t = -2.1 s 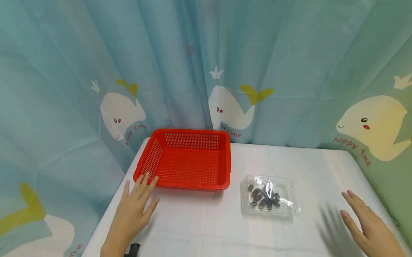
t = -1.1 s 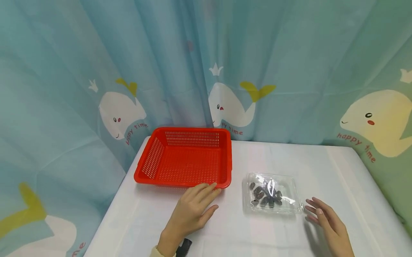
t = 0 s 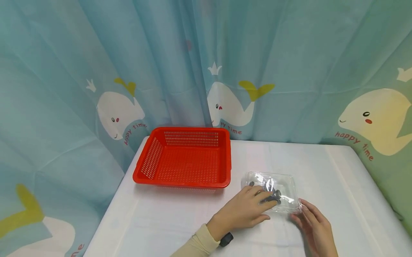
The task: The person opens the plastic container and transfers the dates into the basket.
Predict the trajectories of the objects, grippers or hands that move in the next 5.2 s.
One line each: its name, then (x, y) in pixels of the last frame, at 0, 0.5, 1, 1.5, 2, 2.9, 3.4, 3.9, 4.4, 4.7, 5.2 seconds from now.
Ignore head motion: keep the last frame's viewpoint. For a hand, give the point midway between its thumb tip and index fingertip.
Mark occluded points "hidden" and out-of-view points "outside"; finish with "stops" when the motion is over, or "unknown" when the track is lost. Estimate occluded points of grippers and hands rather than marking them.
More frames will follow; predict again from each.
clear plastic clamshell container: (271, 192) (270, 191) (270, 184) (269, 182) stops
left hand: (274, 211) (277, 206) (283, 197) (297, 197) (298, 200) (297, 200) (298, 199) (299, 198) (288, 194) (276, 191) (263, 191)
right hand: (301, 203) (299, 199) (300, 194) (300, 193) (297, 196) stops

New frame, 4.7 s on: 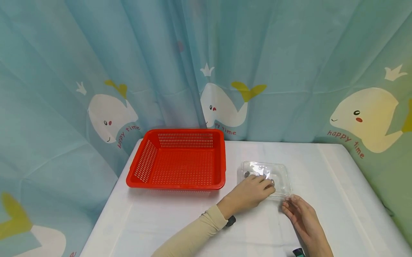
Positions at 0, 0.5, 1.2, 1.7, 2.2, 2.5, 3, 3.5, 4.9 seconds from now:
left hand: (270, 191) (258, 191) (254, 192) (253, 192) (250, 188) (248, 187) (249, 186) (254, 182) (250, 185)
right hand: (289, 196) (289, 196) (294, 195) (294, 193) (293, 193) (293, 193) (291, 190) (293, 187) (295, 190)

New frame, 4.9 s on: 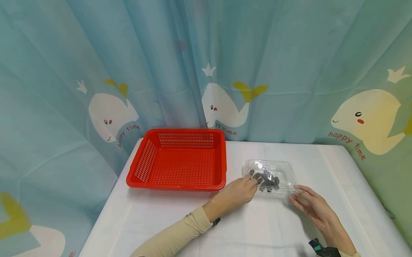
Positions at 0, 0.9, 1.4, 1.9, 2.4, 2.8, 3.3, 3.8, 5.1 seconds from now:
left hand: (251, 186) (254, 186) (256, 171) (257, 150) (251, 148) (249, 152) (250, 155) (249, 157) (272, 173)

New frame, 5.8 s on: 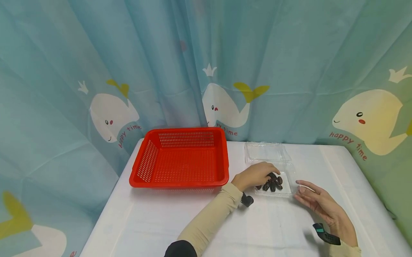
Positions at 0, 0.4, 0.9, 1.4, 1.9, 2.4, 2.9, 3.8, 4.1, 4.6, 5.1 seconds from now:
pair of dark brown dates: (272, 176) (273, 177) (273, 178) (272, 178) (273, 177) (275, 175) (262, 163) (221, 160) (203, 161) (176, 172) (159, 179)
left hand: (275, 176) (274, 179) (274, 181) (274, 181) (274, 179) (277, 175) (265, 164) (223, 159) (206, 161) (178, 172) (161, 179)

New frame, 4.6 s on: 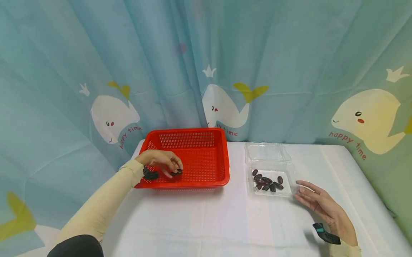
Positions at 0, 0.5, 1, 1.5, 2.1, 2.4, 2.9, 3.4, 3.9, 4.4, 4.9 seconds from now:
pair of dark brown dates: (176, 172) (159, 179) (158, 175) (159, 176) (164, 170) (166, 166) stops
left hand: (179, 172) (162, 180) (160, 176) (161, 177) (165, 169) (167, 165) (168, 156) (186, 147) (205, 150) (231, 159) (252, 168)

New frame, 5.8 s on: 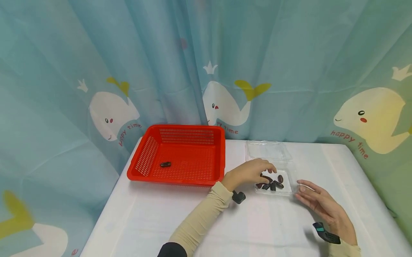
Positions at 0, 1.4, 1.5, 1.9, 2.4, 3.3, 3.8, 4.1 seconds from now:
dark brown date: (268, 178) (268, 178) (268, 179) (270, 180) (267, 184) (242, 166) (229, 146) (220, 139)
left hand: (273, 178) (268, 182) (270, 183) (273, 183) (268, 187) (242, 169) (230, 145) (222, 136)

